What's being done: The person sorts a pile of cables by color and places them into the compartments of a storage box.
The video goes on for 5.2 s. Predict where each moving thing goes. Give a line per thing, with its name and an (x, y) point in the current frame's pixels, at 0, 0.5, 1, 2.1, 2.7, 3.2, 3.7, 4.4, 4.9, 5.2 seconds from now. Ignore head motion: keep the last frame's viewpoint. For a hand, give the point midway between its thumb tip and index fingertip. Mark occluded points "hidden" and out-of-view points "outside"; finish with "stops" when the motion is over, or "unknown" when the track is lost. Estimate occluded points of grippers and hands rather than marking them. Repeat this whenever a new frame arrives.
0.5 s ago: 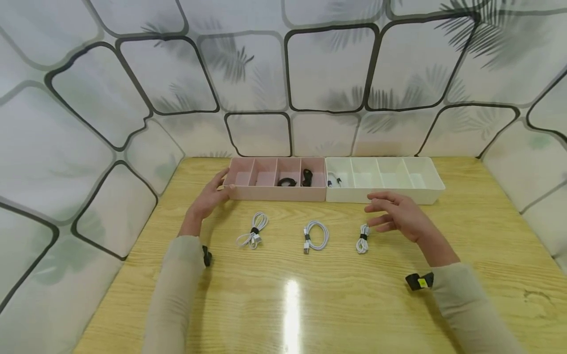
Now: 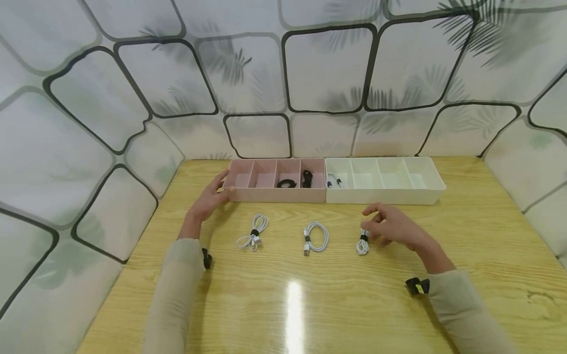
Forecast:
small bundled white cable: (363, 242) (363, 242) (363, 242) (369, 243) (368, 236) (369, 221) (372, 205) (383, 184) (386, 175) (383, 175)
right hand: (361, 219) (359, 230) (357, 233) (361, 234) (361, 229) (365, 214) (371, 197) (384, 174) (389, 165) (386, 165)

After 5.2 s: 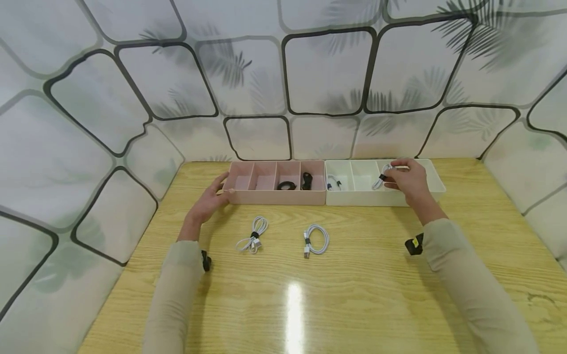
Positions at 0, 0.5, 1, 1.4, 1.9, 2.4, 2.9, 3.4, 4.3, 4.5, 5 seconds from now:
small bundled white cable: (383, 177) (379, 180) (362, 181) stops
right hand: (386, 167) (381, 169) (381, 165) (381, 164) (382, 165) (385, 167) (384, 174) (371, 190) (334, 218) (328, 221) (322, 226)

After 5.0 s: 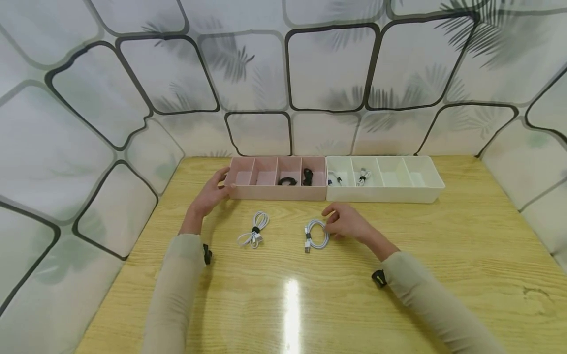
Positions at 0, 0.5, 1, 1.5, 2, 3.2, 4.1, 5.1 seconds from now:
round coiled white cable: (316, 235) (317, 235) (316, 235) (317, 236) (318, 236) (319, 226) (334, 220) (366, 202)
right hand: (322, 222) (321, 225) (321, 227) (323, 227) (322, 227) (324, 216) (338, 211) (370, 195)

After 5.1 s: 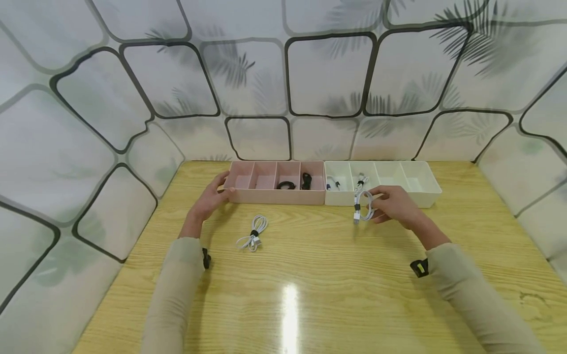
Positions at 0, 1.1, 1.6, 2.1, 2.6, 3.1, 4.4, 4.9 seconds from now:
round coiled white cable: (364, 206) (389, 182) (398, 174) (399, 173) (400, 176) (399, 179) (387, 183) (387, 183)
right hand: (368, 199) (395, 179) (406, 171) (409, 171) (409, 172) (402, 174) (406, 167) (390, 169)

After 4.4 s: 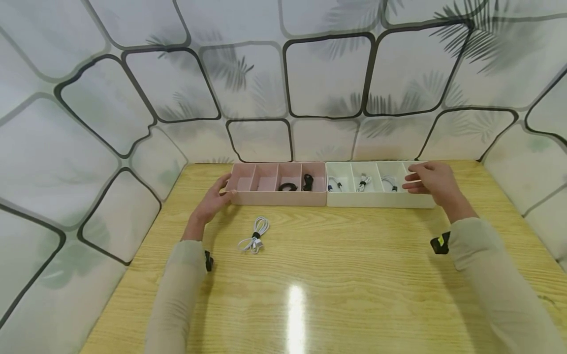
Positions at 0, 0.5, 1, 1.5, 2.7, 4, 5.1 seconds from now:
right hand: (408, 167) (392, 169) (358, 179) (322, 196) (256, 231) (249, 241) (253, 240)

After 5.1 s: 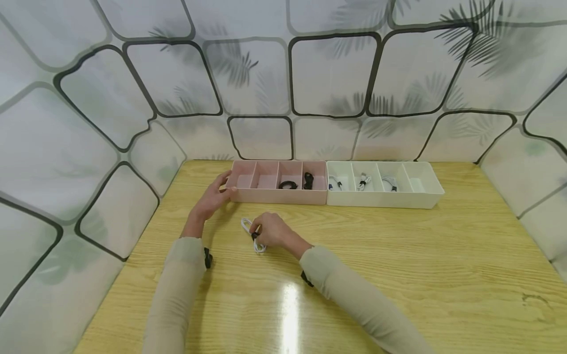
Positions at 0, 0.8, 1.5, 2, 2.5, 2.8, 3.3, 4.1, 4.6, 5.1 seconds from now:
bow-shaped white cable: (254, 236) (265, 225) (295, 201) (321, 188) (353, 182) (372, 178) (407, 175) (427, 172) (423, 179) (418, 186)
right hand: (254, 238) (264, 226) (296, 201) (322, 189) (354, 180) (373, 177) (407, 174) (423, 171) (428, 175) (437, 173)

